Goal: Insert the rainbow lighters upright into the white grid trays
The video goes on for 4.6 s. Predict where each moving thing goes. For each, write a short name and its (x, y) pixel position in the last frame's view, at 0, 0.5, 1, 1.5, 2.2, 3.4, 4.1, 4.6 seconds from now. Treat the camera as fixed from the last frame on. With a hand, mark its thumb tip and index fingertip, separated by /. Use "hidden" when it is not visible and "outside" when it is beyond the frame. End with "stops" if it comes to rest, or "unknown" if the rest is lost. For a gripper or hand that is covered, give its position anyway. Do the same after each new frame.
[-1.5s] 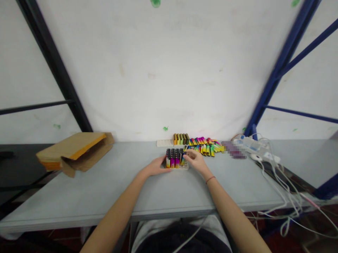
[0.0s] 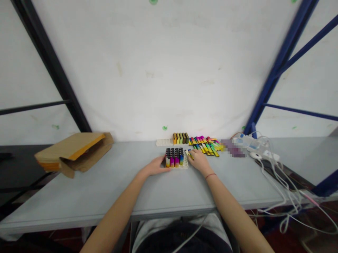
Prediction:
white and yellow lighter: (189, 155) (190, 156) (194, 149) (193, 153) (195, 156) (194, 154) (183, 158) (182, 159)
right hand: (189, 156)/(188, 156) (190, 157)/(192, 156) (193, 148)/(191, 150) (195, 144)/(193, 155) (198, 144)/(197, 156) (194, 146)/(193, 154) (184, 155)/(183, 154) (197, 148)/(196, 152)

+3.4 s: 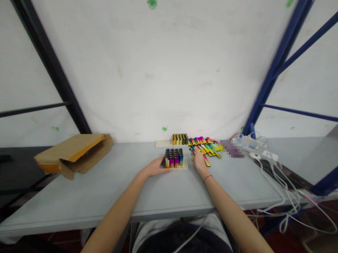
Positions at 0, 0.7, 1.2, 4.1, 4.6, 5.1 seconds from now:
white and yellow lighter: (193, 155) (182, 159) stops
red and yellow lighter: (207, 162) (207, 162) hidden (207, 151) (203, 150) (198, 150)
right hand: (193, 147)/(192, 155) (183, 156)/(183, 155) (196, 148)/(195, 153) (204, 144)/(201, 151) unknown

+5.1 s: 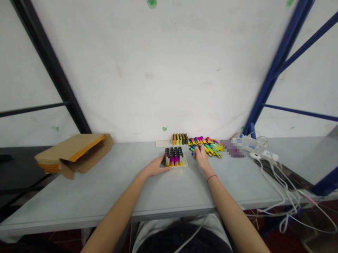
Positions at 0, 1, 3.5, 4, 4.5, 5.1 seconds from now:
red and yellow lighter: (199, 150) (184, 154) (184, 153) (184, 153) (184, 153) hidden
right hand: (196, 146)/(195, 150) (187, 156)/(180, 147) unknown

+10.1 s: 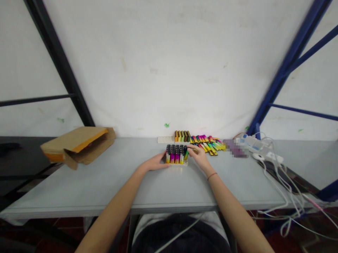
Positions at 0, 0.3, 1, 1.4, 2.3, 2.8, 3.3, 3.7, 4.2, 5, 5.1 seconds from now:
white and yellow lighter: hidden hidden hidden (203, 148) (201, 148) (198, 150) (195, 152) (198, 149) (199, 149) (196, 148) (195, 149)
right hand: (188, 149)/(186, 148) (185, 150)/(183, 150) (206, 148)/(207, 148) (204, 142)/(202, 144) (202, 140)/(200, 149) unknown

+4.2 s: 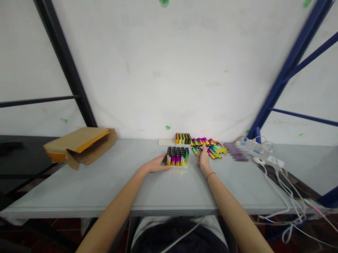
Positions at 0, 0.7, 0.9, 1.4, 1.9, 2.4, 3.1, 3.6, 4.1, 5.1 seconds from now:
white and yellow lighter: (200, 152) (197, 151) (195, 151) (187, 159) stops
right hand: (201, 143)/(197, 152) (196, 144)/(196, 150) (194, 146)/(195, 151) (187, 155)/(188, 153) (186, 155)/(187, 153) (188, 152)/(186, 150) (194, 158)/(194, 157) (195, 155)/(193, 153) (199, 142)/(198, 155) (199, 145)/(197, 155)

